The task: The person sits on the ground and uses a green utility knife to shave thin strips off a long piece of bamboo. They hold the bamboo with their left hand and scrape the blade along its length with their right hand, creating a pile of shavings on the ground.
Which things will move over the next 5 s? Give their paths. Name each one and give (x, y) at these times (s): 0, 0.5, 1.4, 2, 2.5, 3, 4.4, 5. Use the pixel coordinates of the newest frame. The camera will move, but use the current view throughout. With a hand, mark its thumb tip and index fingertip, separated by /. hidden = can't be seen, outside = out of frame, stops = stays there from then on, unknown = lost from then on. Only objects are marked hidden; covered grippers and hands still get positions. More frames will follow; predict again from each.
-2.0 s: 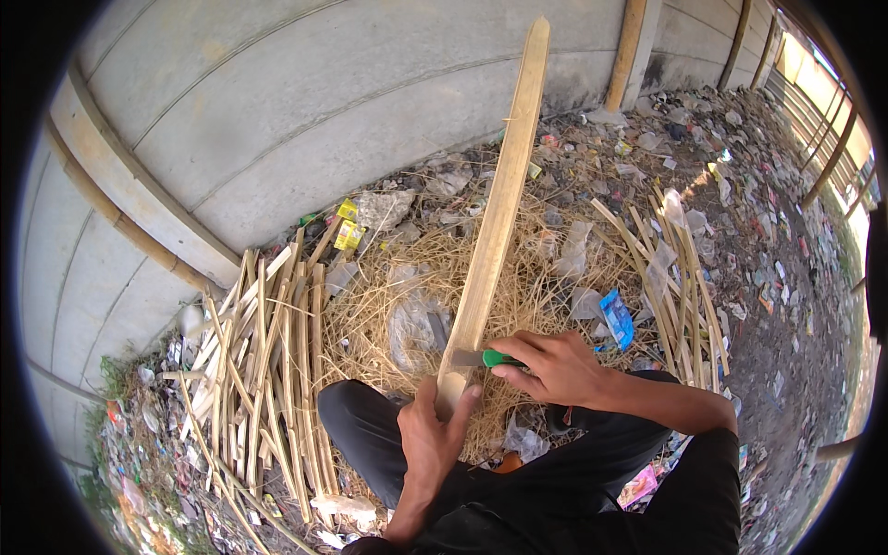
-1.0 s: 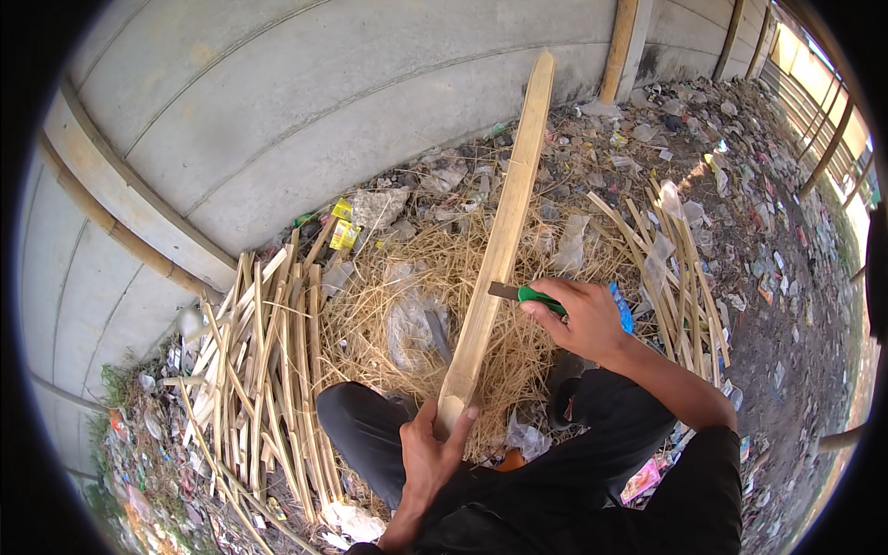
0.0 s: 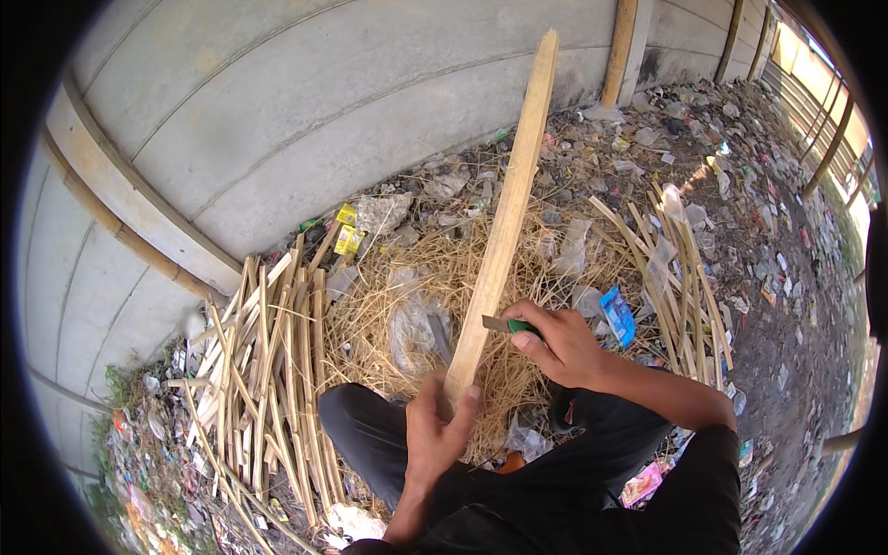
long pointed bamboo slat: (501, 247) (499, 243) (505, 260) (510, 262) (505, 268) (497, 326) (505, 249) (502, 263)
green utility knife: (519, 327) (493, 367) (526, 304) (530, 314) (529, 304) (626, 201) (517, 321) (511, 332)
left hand: (473, 388)/(459, 379) (478, 383)/(461, 371) (475, 403)/(453, 401) (474, 406)/(444, 414) (463, 417)/(434, 421) (447, 454)/(424, 457) (469, 387)/(464, 397) (459, 402)/(452, 407)
right hand: (505, 343)/(510, 329) (488, 382)/(495, 360) (520, 318)/(528, 299) (522, 328)/(531, 312) (522, 316)/(530, 302) (610, 200)/(611, 199) (498, 359)/(509, 339) (503, 347)/(515, 327)

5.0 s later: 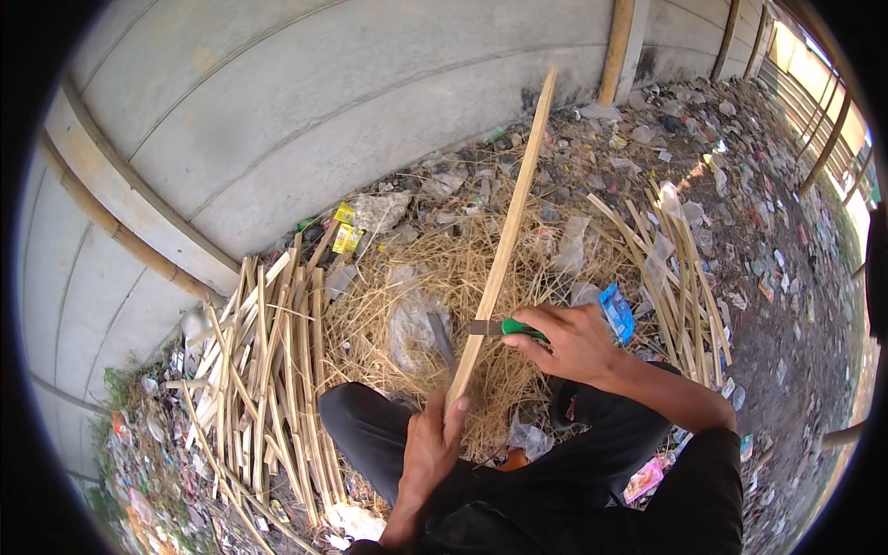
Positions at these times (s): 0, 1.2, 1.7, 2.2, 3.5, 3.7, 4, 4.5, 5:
long pointed bamboo slat: (502, 259) (504, 255) (506, 261) (513, 319) (506, 253) (522, 289) (506, 302) (504, 265) (506, 264)
green utility knife: (513, 327) (508, 333) (514, 323) (580, 220) (511, 316) (567, 239) (550, 272) (504, 341) (508, 338)
left hand: (462, 399)/(454, 405) (469, 401)/(448, 410) (471, 406)/(444, 408) (455, 451)/(433, 457) (466, 397)/(455, 406) (470, 421)/(454, 430) (461, 424)/(440, 435) (480, 389)/(448, 395) (477, 392)/(447, 401)
right hand: (506, 343)/(517, 322) (501, 352)/(511, 333) (512, 330)/(522, 314) (574, 226)/(578, 221) (510, 326)/(519, 309) (560, 246)/(564, 239) (546, 280)/(552, 270) (500, 358)/(512, 339) (504, 352)/(516, 334)

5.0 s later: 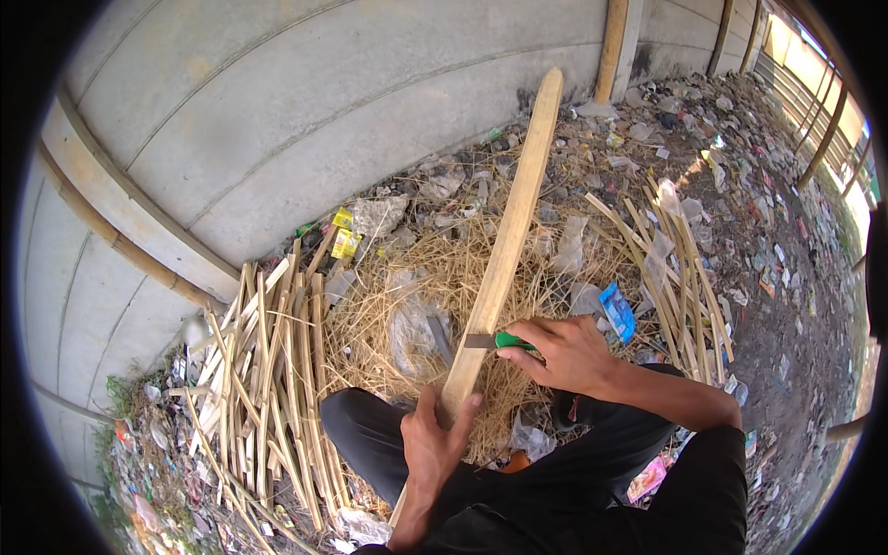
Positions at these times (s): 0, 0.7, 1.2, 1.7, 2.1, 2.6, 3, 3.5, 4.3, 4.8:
long pointed bamboo slat: (504, 266) (483, 275) (494, 248) (480, 253) (482, 257) (496, 276) (486, 279) (520, 280) (512, 265) (513, 256)
green utility knife: (506, 341) (519, 325) (491, 363) (502, 331) (507, 325) (592, 202) (541, 285) (571, 267) (534, 317) (514, 342)
left hand: (477, 396)/(447, 404) (465, 415)/(435, 419) (489, 395)/(444, 392) (473, 387)/(444, 390) (473, 390)/(444, 397) (466, 425)/(439, 432) (446, 418)/(437, 419) (473, 420)/(458, 419) (484, 385)/(469, 368) (483, 380)/(477, 364)
right hand: (503, 356)/(515, 337) (517, 334)/(525, 319) (487, 378)/(495, 356) (495, 354)/(505, 333) (503, 339)/(515, 319) (569, 228)/(578, 224) (538, 296)/(543, 281) (535, 293)/(530, 277) (528, 331)/(535, 312) (508, 358)/(517, 338)

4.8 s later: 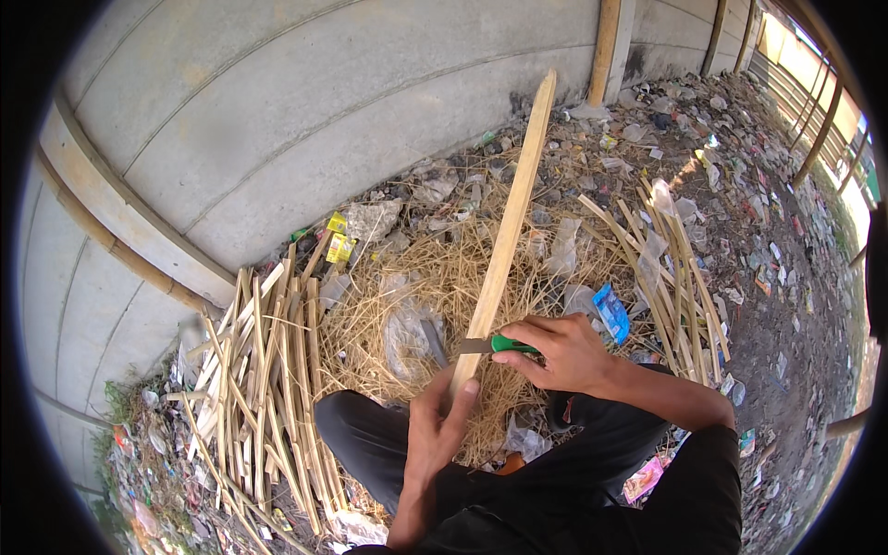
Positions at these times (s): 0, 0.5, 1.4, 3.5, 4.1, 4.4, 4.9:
long pointed bamboo slat: (502, 259) (509, 305) (499, 275) (492, 285) (489, 291) (493, 302) (484, 295)
green utility knife: (504, 344) (575, 250) (495, 350) (503, 335) (517, 303) (550, 240) (509, 326)
left hand: (473, 383)/(468, 367) (467, 422)/(464, 415) (463, 393)/(468, 391) (459, 404)/(451, 410) (452, 411)/(444, 416) (449, 422)/(440, 423) (450, 418)/(435, 417)
right hand: (497, 360)/(506, 340) (560, 261)/(565, 254) (490, 363)/(498, 343) (496, 349)/(503, 333) (507, 317)/(514, 300) (546, 246)/(552, 236) (503, 338)/(508, 320)

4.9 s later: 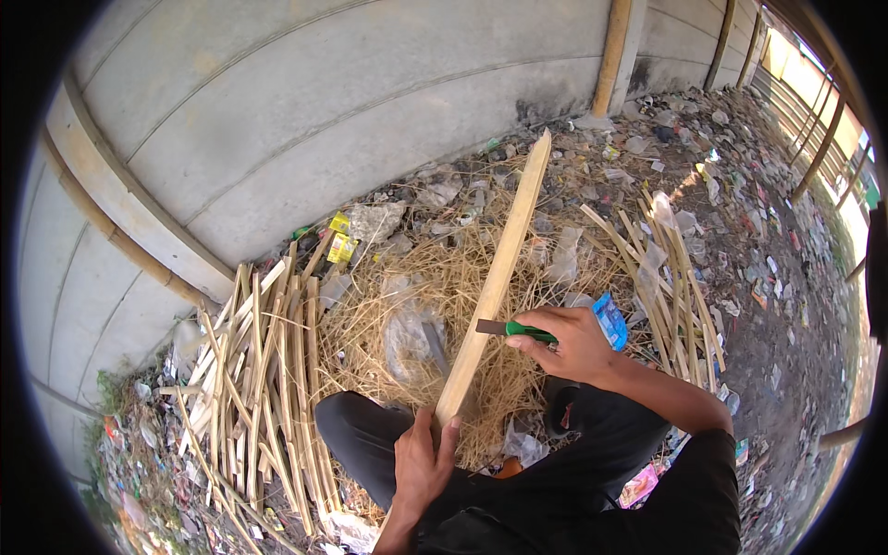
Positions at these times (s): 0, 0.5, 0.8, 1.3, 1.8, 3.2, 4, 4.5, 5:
long pointed bamboo slat: (493, 298) (499, 287) (500, 293) (505, 341) (494, 281) (502, 330) (500, 287) (497, 272) (496, 271)
green utility knife: (518, 329) (515, 333) (528, 313) (606, 224) (511, 346) (594, 237) (522, 335) (511, 348) (505, 359)
left hand: (456, 420)/(439, 419) (469, 412)/(449, 408) (466, 417)/(444, 411) (456, 456)/(437, 452) (473, 406)/(443, 402) (465, 452)/(440, 451) (478, 408)/(464, 408) (478, 394)/(463, 400) (479, 389)/(465, 391)
right hand: (512, 341)/(516, 323) (508, 349)/(515, 331) (521, 324)/(527, 307) (592, 228)/(595, 226) (505, 362)/(511, 342) (580, 241)/(582, 236) (517, 352)/(522, 330) (507, 364)/(514, 340) (502, 372)/(510, 349)

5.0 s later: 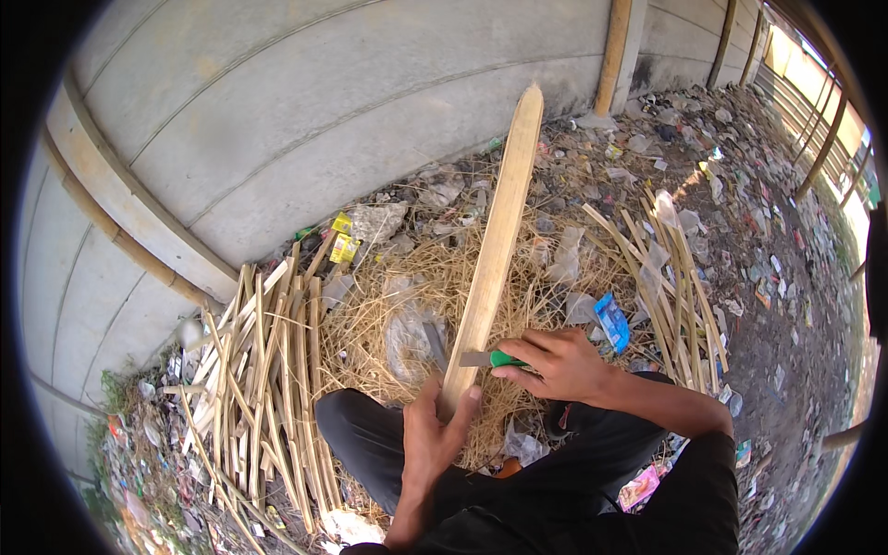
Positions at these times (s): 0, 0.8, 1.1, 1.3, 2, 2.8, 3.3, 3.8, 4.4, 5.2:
long pointed bamboo slat: (493, 272) (506, 304) (490, 279) (495, 271) (497, 293) (503, 275) (494, 283) (503, 325) (500, 300) (505, 316)
green utility knife: (501, 359) (578, 246) (519, 330) (499, 356) (541, 287) (504, 357) (505, 349) (564, 248) (516, 339) (566, 260)
left hand: (474, 389)/(461, 391) (475, 424)/(466, 424) (472, 402)/(456, 409) (474, 392)/(455, 408) (476, 412)/(458, 413) (466, 402)/(469, 396) (467, 404)/(463, 407) (464, 437)/(454, 443) (469, 417)/(449, 420) (469, 439)/(453, 441)
right hand: (497, 373)/(505, 350) (562, 262)/(571, 254) (515, 340)/(523, 320) (494, 370)/(501, 349) (531, 303)/(540, 289) (499, 372)/(507, 351) (499, 362)/(506, 344) (554, 259)/(559, 251) (511, 352)/(519, 334) (560, 267)/(565, 259)

